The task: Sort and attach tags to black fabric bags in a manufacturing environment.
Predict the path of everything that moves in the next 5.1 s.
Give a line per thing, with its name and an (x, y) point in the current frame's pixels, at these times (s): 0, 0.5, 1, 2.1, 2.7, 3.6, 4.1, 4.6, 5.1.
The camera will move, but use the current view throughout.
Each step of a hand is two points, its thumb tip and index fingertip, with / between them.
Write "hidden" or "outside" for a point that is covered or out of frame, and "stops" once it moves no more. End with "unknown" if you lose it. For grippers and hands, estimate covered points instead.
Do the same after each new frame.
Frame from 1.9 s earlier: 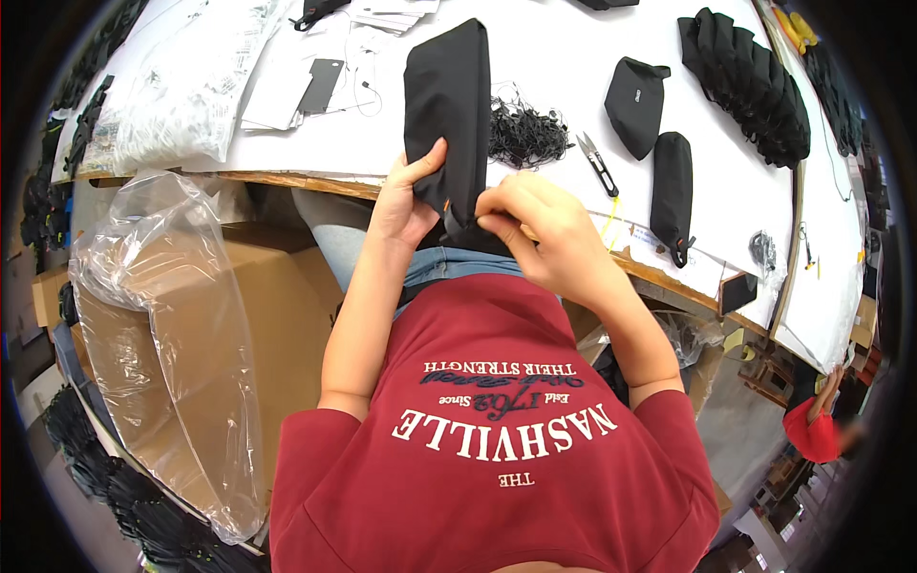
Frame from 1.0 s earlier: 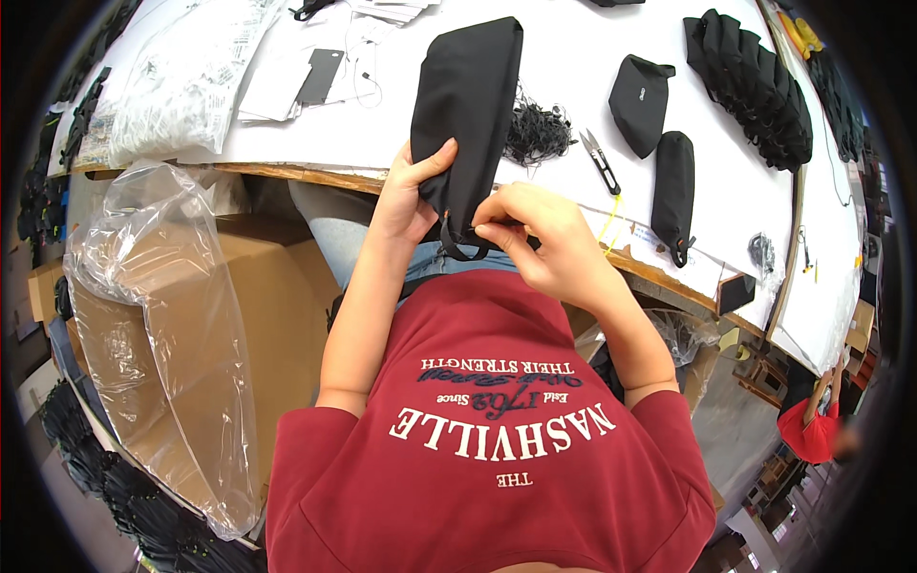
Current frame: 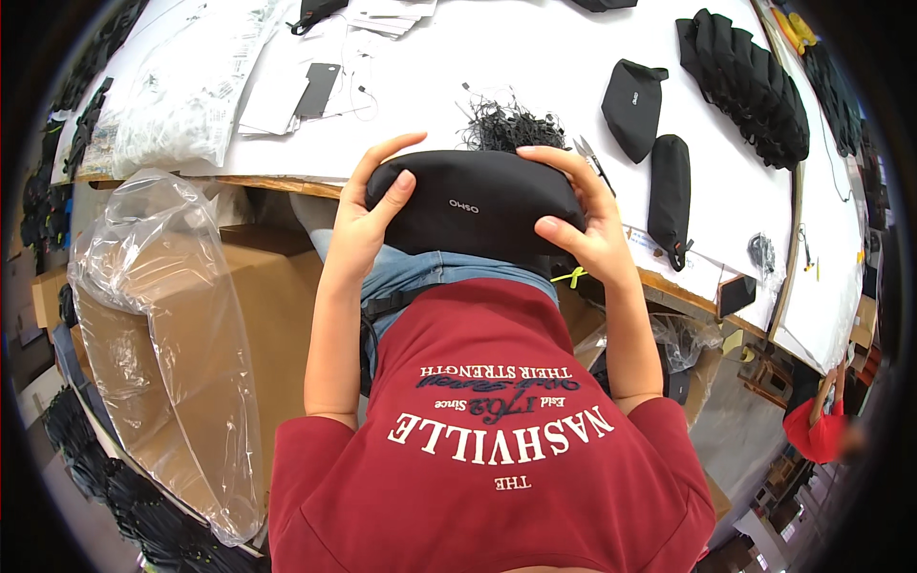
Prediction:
black zippered pouch: (473, 205) (544, 209) (673, 191) stops
black and white hang tag cards: hidden hidden hidden hidden hidden (283, 102) (263, 64) (430, 152) (447, 172)
thin black tag string: hidden hidden hidden (456, 193) (472, 159) (562, 27) (611, 60) (484, 138) (476, 139)
left hand: (412, 172)/(419, 146) (399, 195)/(435, 175) (449, 180)/(456, 170) (448, 166)/(438, 164) (461, 159)/(455, 160) (306, 102)/(258, 81) (289, 77)/(234, 61) (437, 152)/(422, 139) (451, 181)/(449, 169)
right hand: (536, 216)/(526, 154) (635, 216)/(633, 187) (680, 232)/(693, 225) (486, 208)/(473, 203) (494, 188)/(487, 172) (570, 42)/(562, 44) (646, 31)/(616, 34) (501, 131)/(499, 140) (484, 152)/(489, 148)

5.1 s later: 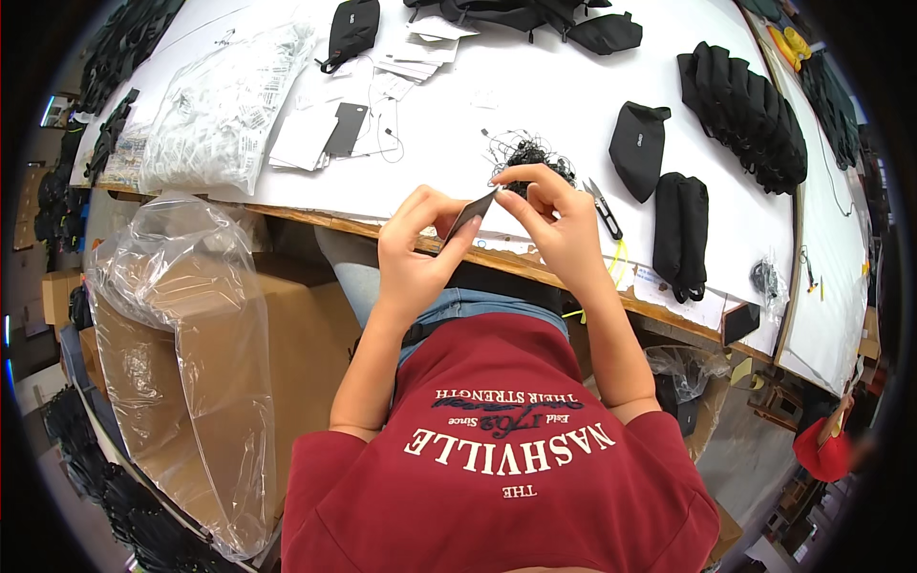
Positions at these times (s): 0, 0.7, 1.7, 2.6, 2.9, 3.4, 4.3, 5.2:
black zippered pouch: hidden hidden outside (537, 113) (538, 110) (558, 142) (549, 158) (552, 176)
black zippered pouch: hidden hidden outside (434, 97) stops
black and white hang tag cards: (470, 216) (478, 262) (513, 257) (538, 256) (542, 257) hidden hidden (502, 263)
thin black tag string: (496, 186) (493, 229) (538, 236) hidden hidden hidden hidden (495, 225)
left hand: (473, 224)/(472, 214) (483, 223)/(484, 224) (488, 8)/outside (460, 164)/(443, 135) (459, 169)/(450, 162) (529, 221)/(524, 214) (500, 209)/(500, 200) (481, 200)/(485, 194)
right hand: (503, 198)/(508, 194) (502, 230)/(503, 233) (542, 245)/(542, 251) (564, 226)/(558, 235) (563, 226)/(560, 234) (539, 221)/(537, 220) (517, 229)/(517, 227) (523, 259)/(521, 255)

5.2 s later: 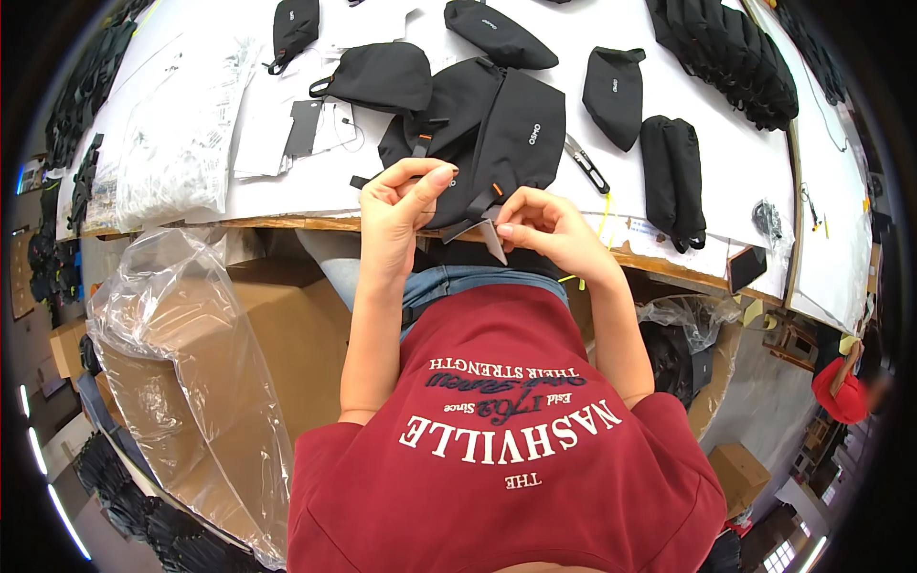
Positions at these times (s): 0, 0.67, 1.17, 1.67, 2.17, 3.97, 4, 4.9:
black zippered pouch: (520, 136) (521, 127) (522, 127) (521, 129) (523, 131) (505, 189) (506, 189) (494, 208)
black and white hang tag cards: (481, 236) (505, 219) (502, 215) (505, 225) hidden hidden hidden hidden
thin black tag string: (466, 198) (504, 195) (509, 197) (511, 200) (513, 204) hidden hidden hidden
left hand: (444, 175)/(448, 167) (494, 194)/(495, 190) (496, 198)/(495, 196) (500, 201)/(498, 198) (503, 206)/(506, 203) (502, 245)/(516, 230) (499, 242)/(515, 229) (472, 234)/(480, 220)
right hand: (502, 229)/(500, 224) (514, 193)/(505, 180) (518, 190)/(517, 177) (517, 193)/(526, 181) (517, 198)/(535, 187) (561, 223)/(573, 193) (557, 225)/(568, 195) (574, 203)/(565, 163)

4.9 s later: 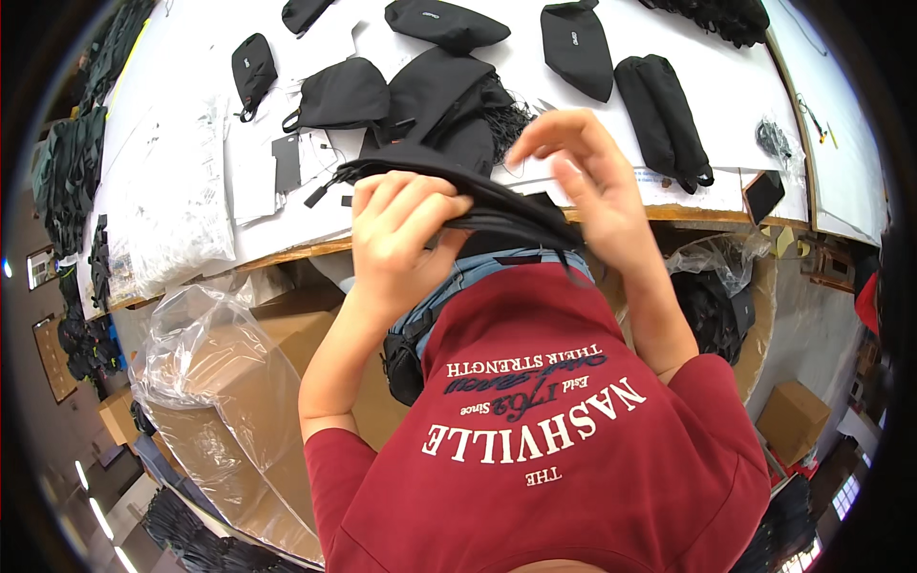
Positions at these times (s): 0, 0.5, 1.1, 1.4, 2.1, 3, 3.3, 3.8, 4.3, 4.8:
black zippered pouch: (473, 196) (424, 183) (490, 312) (497, 310) (495, 257) (475, 258) (483, 230) (481, 170) (486, 189) (484, 179)
black and white hang tag cards: hidden (566, 205) (560, 121) (514, 155) (472, 216) hidden hidden hidden hidden hidden
small white desiccant packet: hidden hidden hidden hidden hidden (401, 64) (402, 31) (424, 102) stops
left hand: (460, 227)/(460, 212) (407, 214)/(382, 216) (494, 326)/(464, 314) (498, 330)/(465, 315) (477, 272)/(461, 255) (393, 71)/(387, 57) (399, 45)/(385, 46) (433, 138)/(432, 134) (440, 119)/(417, 94) (424, 118)/(404, 91)
right hand: (545, 171)/(526, 133) (564, 196)/(538, 155) (585, 118)/(548, 125) (536, 148)/(514, 170) (497, 232)/(525, 226) (521, 283)/(529, 265) (540, 243)/(546, 222) (523, 189)/(525, 167) (538, 214)/(543, 197) (539, 204)/(545, 187)

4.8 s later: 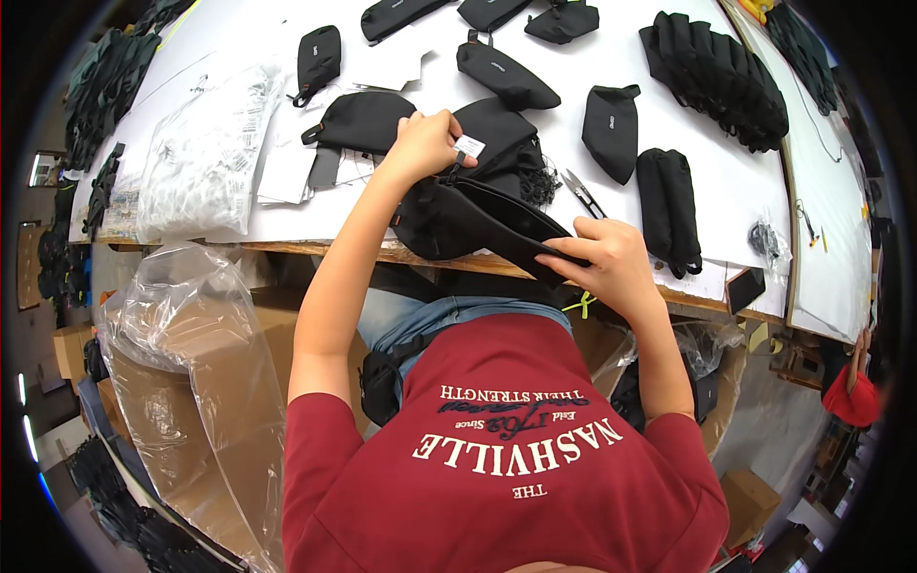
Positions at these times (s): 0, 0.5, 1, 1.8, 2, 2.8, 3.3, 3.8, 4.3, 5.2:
black zippered pouch: (504, 228) (540, 219) (496, 149) (518, 256) (531, 279) (459, 226) (492, 265) (460, 233) (510, 214) (491, 267)
small white desiccant packet: (468, 146) (519, 170) hidden hidden hidden hidden hidden hidden hidden hidden
left hand: (463, 158)/(452, 128) (518, 174)/(514, 155) (476, 133)/(476, 114) (526, 210)/(540, 198) (534, 240)/(547, 201) (431, 140)/(456, 145) (506, 180)/(516, 179) (439, 139)/(465, 145) (467, 226)/(432, 148) (431, 277)/(445, 248)
right hand: (550, 260)/(559, 247) (568, 242)/(575, 225) (539, 213)/(567, 214) (595, 198)/(601, 187) (568, 224)/(571, 213) (505, 314)/(499, 300) (531, 228)/(533, 215) (499, 314)/(494, 301) (581, 232)/(565, 210) (549, 261)/(544, 216)

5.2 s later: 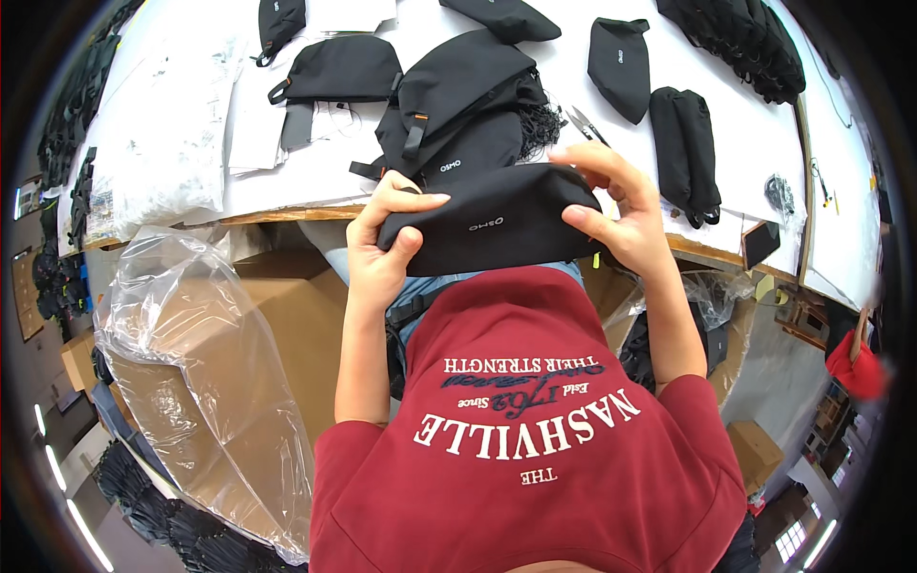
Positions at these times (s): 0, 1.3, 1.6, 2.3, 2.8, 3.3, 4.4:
black zippered pouch: (494, 222) (674, 147) stops
black and white hang tag cards: (254, 143) (254, 143) (254, 143) (267, 128) (229, 121) (459, 196) (465, 248)
thin black tag string: hidden hidden hidden (566, 165) (631, 110) (518, 184) (492, 217)
left hand: (424, 240)/(438, 201) (430, 148)/(426, 145) (293, 120)/(286, 117) (284, 136)/(241, 131) (253, 126)/(198, 127) (452, 202)/(432, 188) (453, 262)/(448, 243)
right hand: (561, 212)/(555, 160) (666, 179)/(670, 171) (554, 156)/(559, 156) (573, 170)/(586, 161) (636, 108)/(645, 110) (525, 184)/(534, 177) (494, 228)/(497, 215)

